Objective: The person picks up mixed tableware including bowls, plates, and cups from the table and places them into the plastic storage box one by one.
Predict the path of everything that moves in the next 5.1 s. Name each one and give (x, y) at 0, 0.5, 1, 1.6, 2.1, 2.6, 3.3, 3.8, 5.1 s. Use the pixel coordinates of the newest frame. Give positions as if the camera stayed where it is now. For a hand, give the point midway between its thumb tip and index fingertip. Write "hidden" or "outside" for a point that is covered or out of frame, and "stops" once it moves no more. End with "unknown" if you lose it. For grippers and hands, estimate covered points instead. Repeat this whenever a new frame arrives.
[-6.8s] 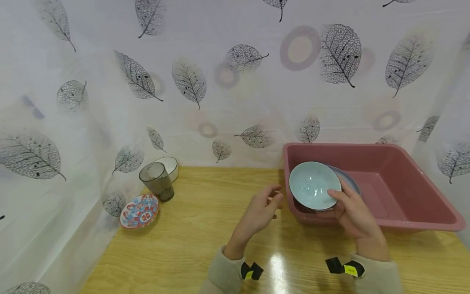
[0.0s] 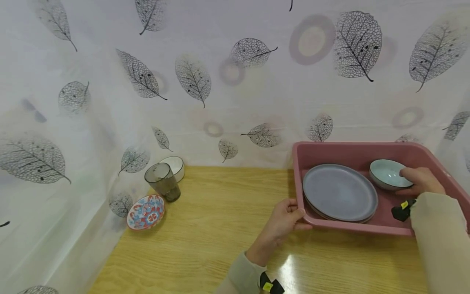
left hand: (307, 209) (307, 209) (306, 208) (304, 208) (290, 201) (265, 190) (192, 174) (141, 193) (130, 222)

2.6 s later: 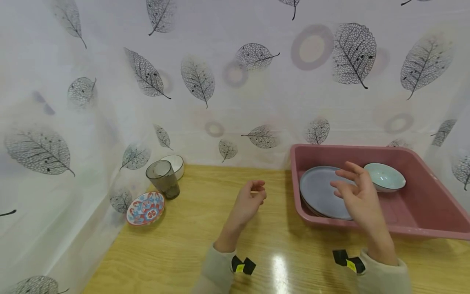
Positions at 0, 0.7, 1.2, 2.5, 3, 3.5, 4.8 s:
red and blue patterned bowl: (145, 209) (145, 209) (145, 209) (145, 209) (150, 213) (155, 216) (188, 208)
left hand: (265, 188) (195, 171) (144, 189) (131, 218) unknown
right hand: (343, 171) (339, 174) (335, 176) stops

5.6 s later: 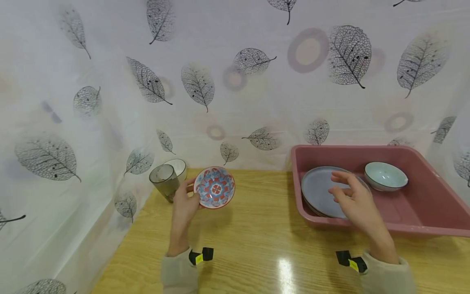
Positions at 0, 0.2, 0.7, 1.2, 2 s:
red and blue patterned bowl: (214, 188) (221, 186) (238, 185) (259, 190) (284, 200)
left hand: (197, 187) (203, 185) (220, 182) (240, 185) (263, 193)
right hand: (331, 179) (326, 179) (310, 183) (298, 181) (297, 182)

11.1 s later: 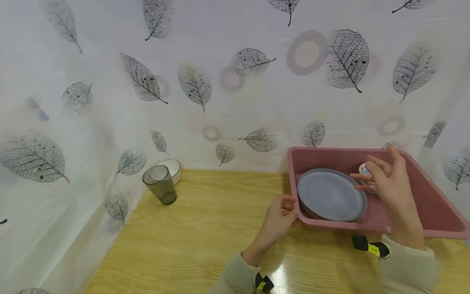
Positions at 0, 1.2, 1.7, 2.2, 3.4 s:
left hand: (298, 207) (260, 185) (207, 171) (188, 176) (152, 178)
right hand: (381, 153) (346, 171) (346, 171) (345, 173) (349, 174)

